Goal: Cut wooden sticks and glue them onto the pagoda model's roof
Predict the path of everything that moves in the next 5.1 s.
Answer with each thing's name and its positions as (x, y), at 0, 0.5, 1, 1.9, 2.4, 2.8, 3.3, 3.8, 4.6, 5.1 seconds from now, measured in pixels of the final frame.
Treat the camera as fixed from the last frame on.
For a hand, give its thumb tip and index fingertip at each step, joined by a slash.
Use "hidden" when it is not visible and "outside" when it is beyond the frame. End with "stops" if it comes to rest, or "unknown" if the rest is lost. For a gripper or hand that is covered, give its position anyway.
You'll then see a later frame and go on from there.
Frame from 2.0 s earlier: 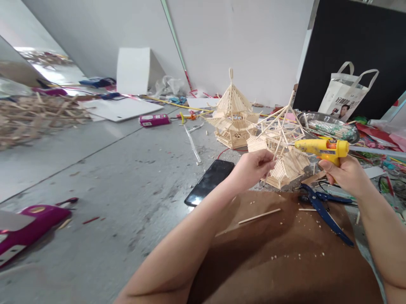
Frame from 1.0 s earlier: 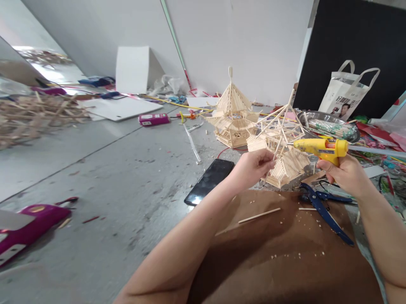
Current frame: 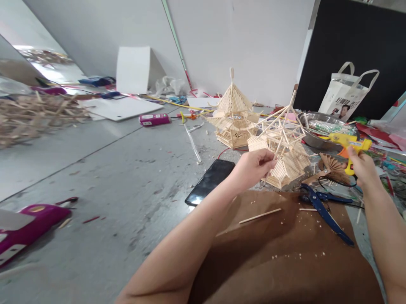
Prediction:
yellow hot glue gun: (349, 144) (347, 157) (345, 169) (345, 169) hidden hidden hidden hidden hidden hidden
thin wooden stick: (278, 148) (276, 149) hidden hidden (281, 121) (279, 127) (275, 132) stops
left hand: (275, 165)/(273, 166) (273, 164)/(270, 166) (269, 180)/(269, 181) (257, 146)/(251, 151) (281, 129)/(271, 132) (279, 130)/(266, 135) (267, 146)/(252, 159) (268, 149)/(260, 159) stops

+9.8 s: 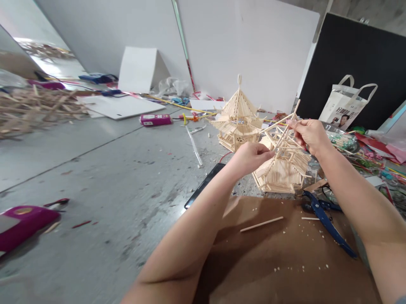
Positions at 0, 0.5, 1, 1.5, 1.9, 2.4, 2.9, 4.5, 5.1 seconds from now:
yellow hot glue gun: hidden (346, 178) (346, 178) (346, 178) (346, 178) (346, 178) (346, 178) (369, 161) (352, 165)
thin wooden stick: (261, 224) (261, 224) (274, 212) (286, 201) (285, 195) hidden hidden (295, 181) (291, 177)
left hand: (274, 154)/(266, 163) (270, 153)/(265, 162) (289, 208)/(284, 206) (278, 204)/(274, 208) (277, 197)/(274, 206) (269, 187)/(264, 194) (259, 179)/(253, 185) (299, 181)/(293, 189) (294, 174)/(296, 178)
right hand: (288, 121)/(291, 131) (289, 205)/(287, 207) (284, 215)/(285, 216) (308, 190)/(307, 190) (307, 174)/(300, 162) (298, 178)/(291, 171) (288, 185)/(279, 178) (363, 172)/(364, 174) (346, 179)/(338, 176)

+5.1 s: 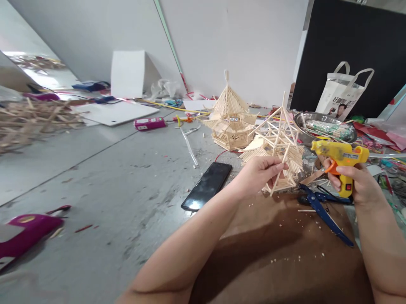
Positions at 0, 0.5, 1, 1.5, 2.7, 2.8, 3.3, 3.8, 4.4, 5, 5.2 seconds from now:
yellow hot glue gun: (341, 155) (343, 162) (342, 164) (342, 164) (312, 147) stops
thin wooden stick: (280, 171) (279, 172) (281, 173) (280, 173) (266, 143) stops
left hand: (284, 168)/(287, 172) (284, 168)/(288, 174) (285, 170)/(288, 176) (284, 170)/(287, 176) (264, 152)/(263, 161) stops
right hand: (337, 170)/(329, 168) (335, 170)/(328, 173) (334, 172)/(330, 179) (333, 171)/(330, 177) (302, 155)/(311, 166) (300, 155)/(310, 164) (303, 156)/(312, 166) (302, 153)/(311, 163) (302, 157)/(312, 166) (303, 159)/(311, 167) (305, 160)/(313, 169)

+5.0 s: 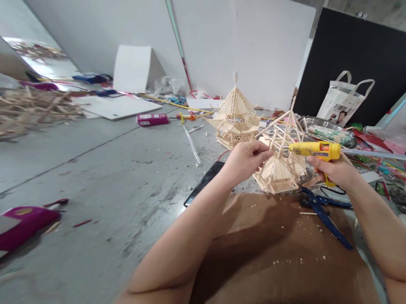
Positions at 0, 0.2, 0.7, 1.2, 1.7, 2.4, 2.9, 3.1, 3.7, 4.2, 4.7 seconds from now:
yellow hot glue gun: (317, 151) (318, 151) (329, 146) (330, 146) (332, 143) (347, 161) (335, 171) (337, 172) hidden hidden hidden
thin wooden stick: (273, 144) (273, 144) (275, 147) (277, 148) (278, 148) (276, 142) (285, 129) stops
left hand: (272, 154)/(269, 161) (271, 154)/(269, 160) (275, 154)/(273, 163) (274, 156)/(277, 165) (274, 157)/(279, 163) (276, 148)/(273, 154) (285, 129)/(278, 136) (286, 129)/(277, 136) (288, 129)/(281, 137) (288, 129)/(284, 137) (288, 129)/(285, 137)
right hand: (308, 161)/(315, 170) (310, 163)/(317, 171) (320, 151)/(318, 157) (320, 151)/(318, 158) (322, 148)/(321, 157) (345, 156)/(345, 163) (338, 166)/(341, 177) (341, 165)/(346, 172) (307, 136)/(306, 139) (296, 130)/(296, 136) (292, 130)/(293, 137)

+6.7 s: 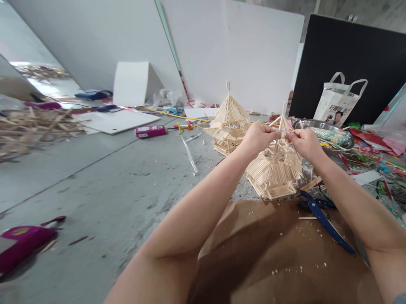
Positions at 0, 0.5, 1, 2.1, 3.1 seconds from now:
left hand: (281, 133)/(279, 141) (281, 133)/(278, 142) (281, 132)/(276, 141) (240, 161)/(241, 156) (298, 235)/(300, 219)
right hand: (287, 133)/(287, 143) (286, 133)/(288, 143) (291, 131)/(291, 141) (313, 170)/(311, 179) unknown

